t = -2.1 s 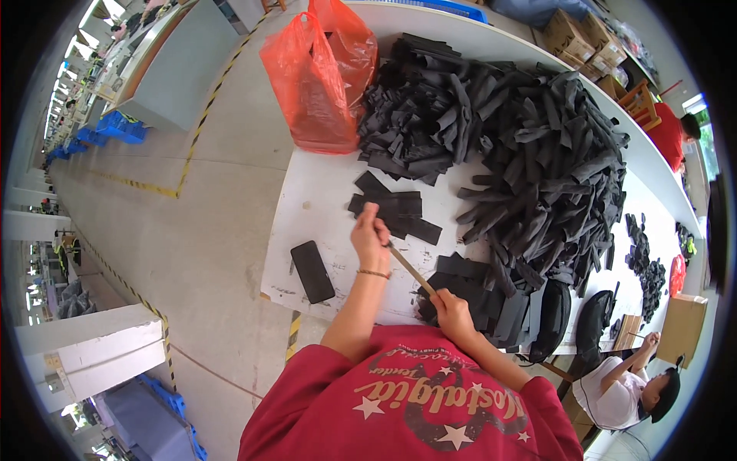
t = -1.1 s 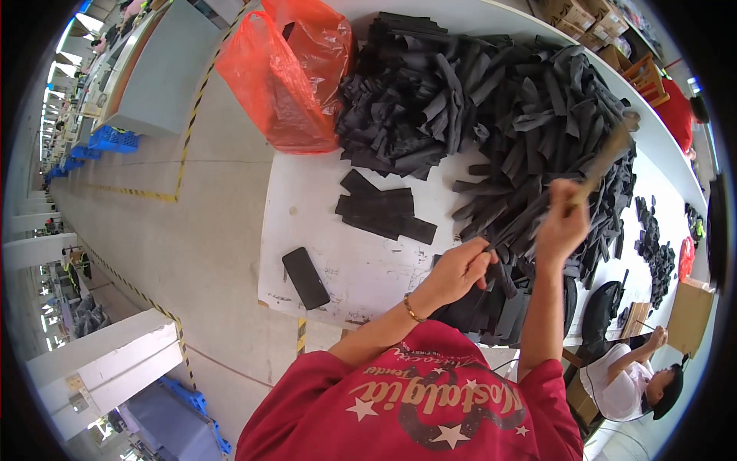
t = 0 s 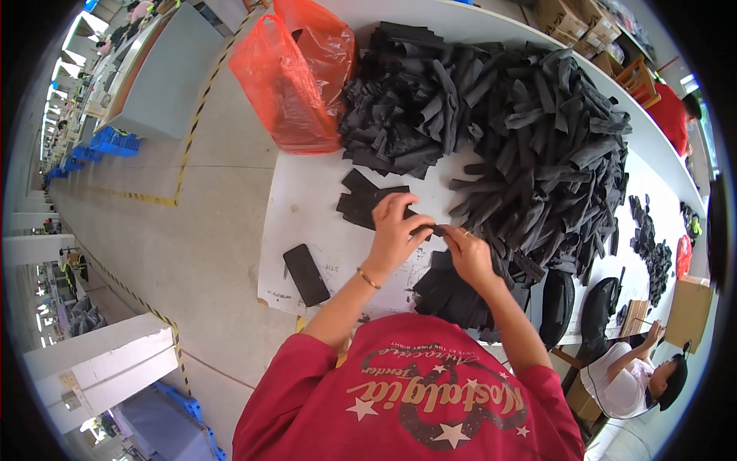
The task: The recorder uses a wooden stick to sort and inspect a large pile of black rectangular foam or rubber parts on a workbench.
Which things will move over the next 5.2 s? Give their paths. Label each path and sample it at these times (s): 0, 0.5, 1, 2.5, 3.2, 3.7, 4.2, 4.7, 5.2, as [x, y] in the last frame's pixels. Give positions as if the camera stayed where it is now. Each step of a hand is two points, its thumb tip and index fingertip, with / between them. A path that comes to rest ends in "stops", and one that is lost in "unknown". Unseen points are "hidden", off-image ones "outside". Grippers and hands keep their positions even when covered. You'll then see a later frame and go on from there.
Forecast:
flat wooden stick: [435, 228] [403, 254] [437, 288] [673, 143] [440, 223] [388, 217] [415, 289] [459, 207] [453, 211]
black fabric sleeve: [419, 222] [376, 228] [406, 243] [614, 141] hidden hidden hidden hidden hidden
black fabric sleeve: hidden hidden hidden [392, 196] [400, 211] [403, 232] [382, 247] [446, 256] [448, 249]
left hand: [416, 228]/[414, 219] [374, 207]/[381, 212] [393, 209]/[405, 216] [426, 226]/[424, 223] [402, 206]/[401, 203] [395, 221]/[406, 219] [350, 194]/[360, 205] [430, 225]/[439, 236] [446, 231]/[455, 247]
right hand: [449, 240]/[447, 229] [421, 270]/[426, 272] [459, 319]/[465, 318] [643, 139]/[633, 154] [474, 236]/[474, 229] [424, 253]/[424, 245] [443, 314]/[446, 315] [455, 254]/[456, 249] [454, 249]/[458, 246]

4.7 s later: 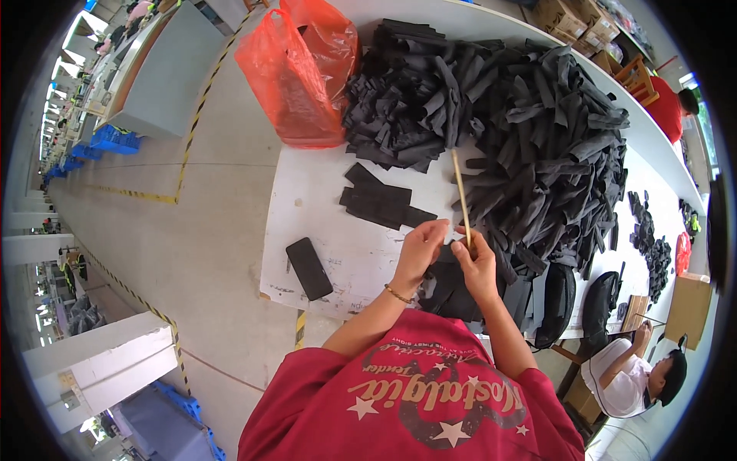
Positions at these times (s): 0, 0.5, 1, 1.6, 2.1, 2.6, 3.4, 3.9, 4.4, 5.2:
flat wooden stick: [462, 198] [456, 202] [678, 158] [451, 216] [426, 232] [409, 256] [426, 314] [437, 208] [689, 168] [494, 206]
black fabric sleeve: [449, 247] [451, 240] [627, 168] hidden hidden hidden hidden hidden hidden hidden
black fabric sleeve: [386, 198] [386, 198] [386, 198] [398, 205] [420, 227] [384, 225] [364, 222] [431, 249] [642, 148] hidden
left hand: [433, 216]/[442, 227] [448, 222]/[458, 238] [443, 234]/[441, 239] [395, 198]/[396, 194] [410, 212]/[400, 195] [372, 194]/[382, 202] [330, 190]/[339, 200] [412, 208]/[413, 214] [449, 265]/[446, 268] [409, 210]/[407, 204]
right hand: [458, 245]/[459, 240] [458, 239]/[461, 236] [649, 157]/[643, 164] [490, 239]/[490, 231] [440, 246]/[438, 233] [431, 282]/[436, 281] [459, 331]/[462, 328] [445, 250]/[449, 252] [660, 168]/[668, 166] [543, 221]/[534, 207]

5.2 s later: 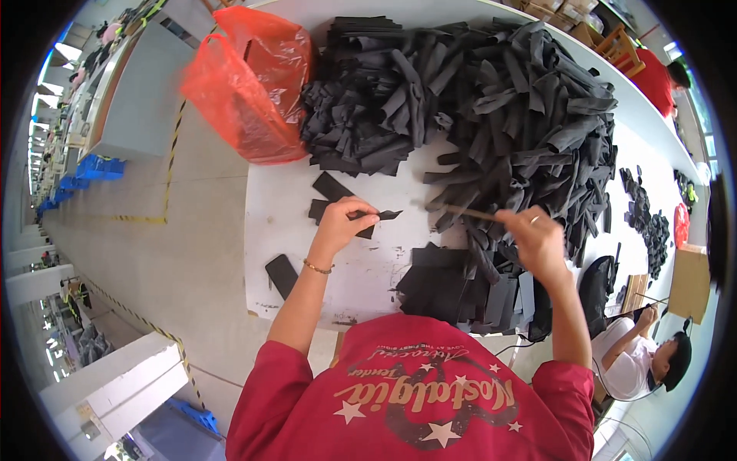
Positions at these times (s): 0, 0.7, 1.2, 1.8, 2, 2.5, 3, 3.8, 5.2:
flat wooden stick: [463, 211] [404, 238] [390, 256] [420, 240] [427, 212] [685, 138] [405, 222] [360, 237] [414, 229]
black fabric sleeve: [378, 216] [396, 234] [375, 238] [401, 256] [426, 249] [635, 123] hidden hidden hidden
black fabric sleeve: [333, 188] [333, 188] [333, 188] [333, 188] [333, 188] [333, 188] [340, 200] [364, 250] [397, 274]
left hand: [376, 221]/[374, 214] [383, 225]/[364, 203] [363, 216]/[373, 216] [365, 213]/[379, 218] [430, 249]/[431, 244] [376, 237]/[376, 233] [344, 214]/[342, 212] [358, 230]/[369, 227] [374, 231]/[383, 238]
right hand: [520, 223]/[508, 210] [423, 257]/[419, 247] [398, 269]/[397, 266] [414, 272]/[422, 259] [434, 242]/[434, 243] [656, 125]/[658, 127] [453, 238]/[449, 231] [393, 268]/[390, 262] [411, 266]/[417, 265]

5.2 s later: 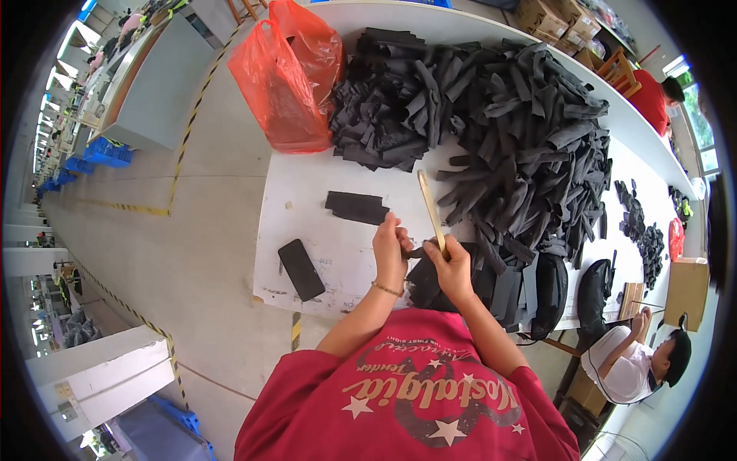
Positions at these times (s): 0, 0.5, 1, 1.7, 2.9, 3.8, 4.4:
flat wooden stick: [432, 213] [514, 129] [588, 78] [416, 221] [419, 267] [401, 241] [423, 276]
black fabric sleeve: [415, 252] [473, 197] [574, 94] hidden hidden hidden hidden
black fabric sleeve: [356, 204] [356, 204] [359, 198] [370, 212] [304, 184] [383, 221] [386, 232]
left hand: [393, 215]/[400, 224] [462, 228]/[460, 243] [373, 212]/[371, 202] [372, 213]/[372, 211] [308, 173]/[323, 177] [379, 196]/[391, 203] [352, 190]/[368, 194]
right hand: [427, 248]/[433, 247] [489, 165]/[490, 173] [576, 88]/[583, 88] [455, 235]/[453, 225] [440, 296]/[440, 296] [409, 259]/[413, 265] [445, 307]/[452, 305]

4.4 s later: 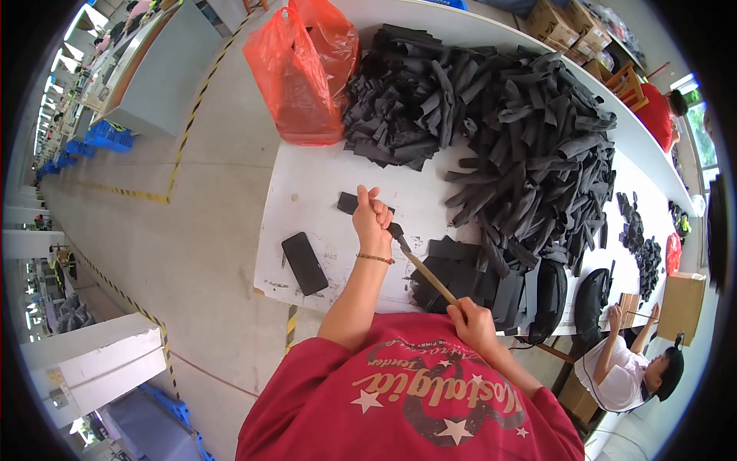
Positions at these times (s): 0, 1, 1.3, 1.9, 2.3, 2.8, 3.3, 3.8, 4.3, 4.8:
flat wooden stick: [428, 277] [643, 138] [496, 133] [426, 228] [391, 222] [421, 270] [416, 288] [435, 275] [407, 214] [615, 126]
black fabric sleeve: [394, 230] [603, 124] hidden hidden hidden hidden hidden hidden hidden hidden
black fabric sleeve: [351, 204] [351, 204] [367, 208] [413, 221] [393, 228] [402, 245] [386, 252] [406, 225] [423, 234] [588, 120]
left hand: [362, 187]/[378, 192] [415, 236]/[416, 231] [374, 215]/[378, 208] [416, 227]/[423, 214] [394, 214]/[406, 216] [383, 202]/[399, 207] [358, 205]/[370, 216] [395, 195]/[404, 203] [411, 198]/[412, 206] [422, 147]/[420, 143]
right hand: [449, 308]/[456, 307] [631, 131]/[623, 136] [528, 174]/[526, 164] [440, 238]/[436, 227] [414, 252]/[411, 241] [434, 292]/[435, 294] [438, 314]/[440, 316] [456, 308]/[455, 310] [429, 256]/[436, 251] [602, 162]/[607, 158]

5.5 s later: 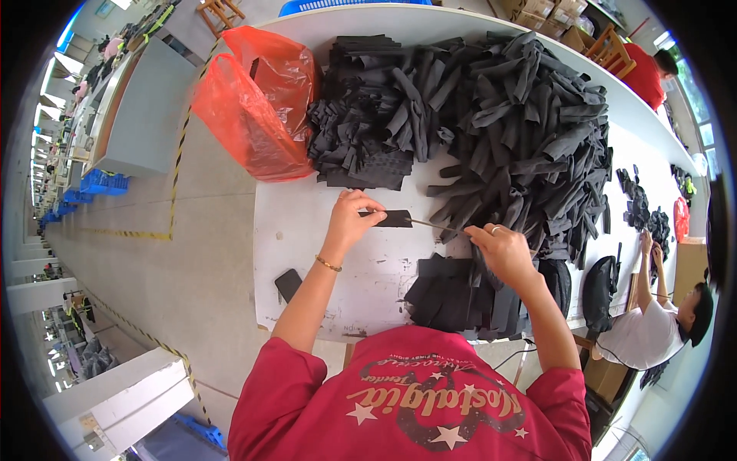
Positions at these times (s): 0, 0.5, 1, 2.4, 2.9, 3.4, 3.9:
flat wooden stick: [435, 226] [388, 237] [405, 290] [587, 92] [403, 67] [437, 63] [356, 128]
black fabric sleeve: [389, 218] [388, 241] [386, 266] [566, 85] hidden hidden hidden
left hand: [384, 218]/[382, 212] [387, 232]/[401, 229] [369, 222]/[381, 227] [403, 225]/[406, 226] [400, 98]/[399, 67] [395, 49]/[377, 32] [383, 77]/[363, 63]
right hand: [477, 240]/[471, 230] [418, 269]/[413, 254] [424, 313]/[424, 316] [562, 86]/[581, 82] [421, 97]/[420, 80] [439, 94]/[440, 79] [363, 148]/[379, 123]

